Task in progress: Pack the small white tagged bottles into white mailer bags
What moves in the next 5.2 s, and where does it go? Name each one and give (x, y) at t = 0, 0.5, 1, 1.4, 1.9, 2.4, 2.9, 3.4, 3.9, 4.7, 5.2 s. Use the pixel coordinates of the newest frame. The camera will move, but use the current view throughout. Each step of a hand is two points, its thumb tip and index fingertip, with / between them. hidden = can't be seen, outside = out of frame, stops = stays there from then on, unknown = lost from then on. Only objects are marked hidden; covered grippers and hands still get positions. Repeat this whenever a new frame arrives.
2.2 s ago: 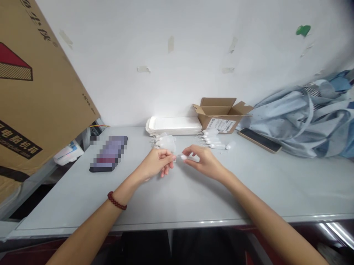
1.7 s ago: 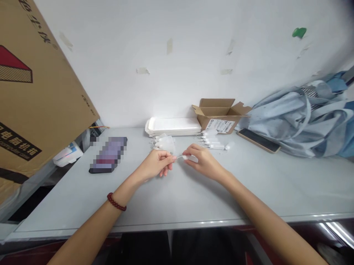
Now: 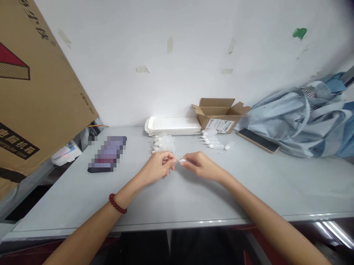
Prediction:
small white tagged bottle: (185, 161) (183, 163) (185, 160) (184, 162) (183, 164) (161, 136) (165, 138) stops
small white tagged bottle: (217, 146) (217, 146) (217, 146) (217, 146) (217, 146) (217, 146) (217, 146) (217, 146) (210, 146) (193, 153) (191, 156)
left hand: (177, 160)/(176, 165) (178, 163)/(177, 168) (176, 156)/(176, 167) (179, 162)/(177, 167) (180, 164)/(178, 169) (152, 138)/(152, 140) (156, 139)/(156, 138) (154, 141)/(155, 137) (159, 143)/(160, 138) (180, 158)/(182, 165) (180, 156)/(178, 166)
right hand: (181, 163)/(190, 170) (181, 166)/(190, 172) (183, 158)/(190, 168) (182, 161)/(190, 171) (181, 164)/(189, 173) (190, 150)/(189, 149) (211, 143)/(207, 142) (217, 148)/(214, 146) (207, 147)/(206, 148) (192, 149)/(192, 157) (188, 152)/(188, 158)

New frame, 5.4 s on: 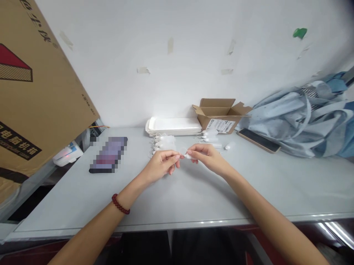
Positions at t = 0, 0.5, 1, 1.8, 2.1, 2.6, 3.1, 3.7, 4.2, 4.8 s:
small white tagged bottle: (192, 156) (192, 157) (189, 159) (188, 151) (188, 150) (186, 155) (185, 155) (185, 151) (164, 134) (159, 134)
left hand: (180, 156)/(179, 167) (180, 156)/(180, 167) (181, 160)/(180, 170) (177, 153)/(177, 162) (176, 153)/(176, 155) (176, 157)/(175, 162) (176, 157)/(175, 163) (173, 150)/(174, 156) (155, 137)/(154, 140) (151, 136)/(150, 137)
right hand: (189, 152)/(189, 158) (189, 152)/(189, 159) (186, 155)/(186, 162) (190, 150)/(189, 155) (191, 149)/(189, 152) (187, 154)/(185, 158) (186, 155)/(184, 158) (187, 151)/(183, 154) (195, 146)/(193, 146) (210, 147)/(207, 144)

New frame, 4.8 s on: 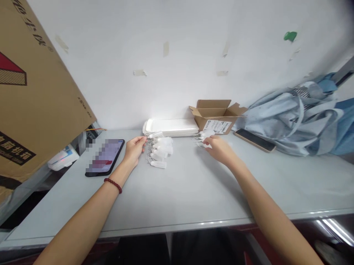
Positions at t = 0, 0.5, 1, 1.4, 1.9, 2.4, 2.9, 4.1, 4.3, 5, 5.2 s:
small white tagged bottle: hidden hidden hidden hidden (210, 146) (196, 148) (188, 154) (187, 156) stops
left hand: (148, 139)/(147, 139) (149, 140)/(152, 135) (151, 144)/(152, 140) (154, 146)/(156, 143) (154, 145)/(156, 144) (161, 149)/(161, 139) (176, 159)/(176, 167) (175, 155)/(174, 163) (176, 155)/(174, 165) (176, 158)/(173, 168) (178, 159)/(178, 165)
right hand: (207, 148)/(204, 145) (209, 150)/(205, 146) (210, 151)/(206, 146) (213, 149)/(206, 142) (210, 148)/(207, 144) (194, 148)/(191, 151) (187, 153)/(184, 158) (186, 155)/(184, 159) (184, 155)/(184, 152) (183, 156)/(185, 154) (185, 154)/(186, 151)

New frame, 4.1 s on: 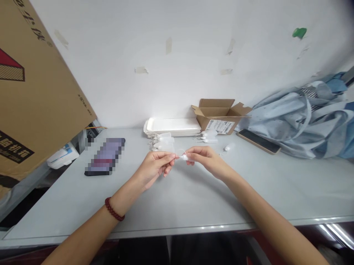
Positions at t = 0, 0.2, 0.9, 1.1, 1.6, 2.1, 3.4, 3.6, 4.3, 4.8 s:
small white tagged bottle: (189, 157) (187, 157) (186, 160) (188, 160) (186, 160) (152, 131) (162, 135) (164, 136) hidden hidden
small white tagged bottle: hidden hidden hidden hidden hidden hidden hidden hidden (209, 144) (190, 153)
left hand: (176, 156)/(176, 164) (177, 156)/(175, 166) (178, 158)/(174, 169) (180, 160)/(179, 166) (179, 161)/(178, 163) (143, 137)/(142, 137) unknown
right hand: (188, 155)/(185, 160) (186, 155)/(186, 153) (185, 157)/(187, 155) (187, 155)/(188, 152) (184, 156)/(186, 153) (200, 144)/(199, 142) (212, 145)/(207, 140) (212, 146)/(208, 140) (211, 146)/(206, 142) (191, 150)/(187, 151)

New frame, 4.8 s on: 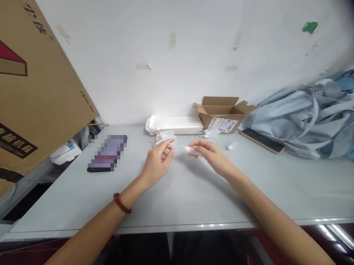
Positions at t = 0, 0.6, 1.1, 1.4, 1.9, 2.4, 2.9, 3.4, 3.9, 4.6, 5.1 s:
small white tagged bottle: (193, 150) (193, 152) (193, 155) (193, 156) (191, 160) (190, 163) (189, 163) (189, 161) (181, 154) (163, 158) (164, 159)
left hand: (175, 150)/(175, 142) (180, 152)/(179, 159) (181, 153)/(181, 160) (182, 153)/(180, 161) (184, 160)/(180, 167) (183, 162)/(180, 169) (183, 163)/(179, 172) (180, 154)/(181, 164) (172, 152)/(168, 159) (154, 155)/(149, 162) (151, 154)/(145, 160)
right hand: (194, 147)/(190, 149) (191, 148)/(192, 151) (190, 150)/(191, 154) (190, 151)/(190, 156) (186, 155)/(187, 159) (185, 158)/(186, 161) (184, 159)/(185, 162) (185, 154)/(184, 159) (189, 149)/(188, 154) (219, 139)/(213, 130) (221, 141)/(211, 131)

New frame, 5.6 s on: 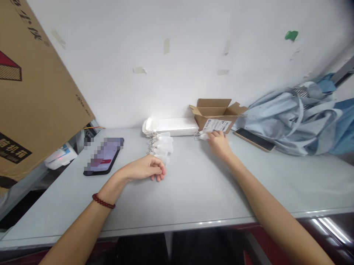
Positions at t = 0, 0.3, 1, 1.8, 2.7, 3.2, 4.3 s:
small white tagged bottle: (206, 136) (199, 136) (185, 147) (182, 150) (182, 152) (182, 153) (177, 160)
left hand: (164, 173)/(165, 178) (165, 168)/(166, 172) (169, 154)/(168, 158) (170, 155)/(169, 161) (172, 155)/(171, 160) (172, 155)/(171, 160) (169, 160)/(169, 164)
right hand: (209, 139)/(206, 134) (199, 138)/(197, 136) (189, 143)/(187, 151) (187, 145)/(185, 156) (186, 146)/(186, 156) (186, 146)/(187, 157) (180, 154)/(187, 166)

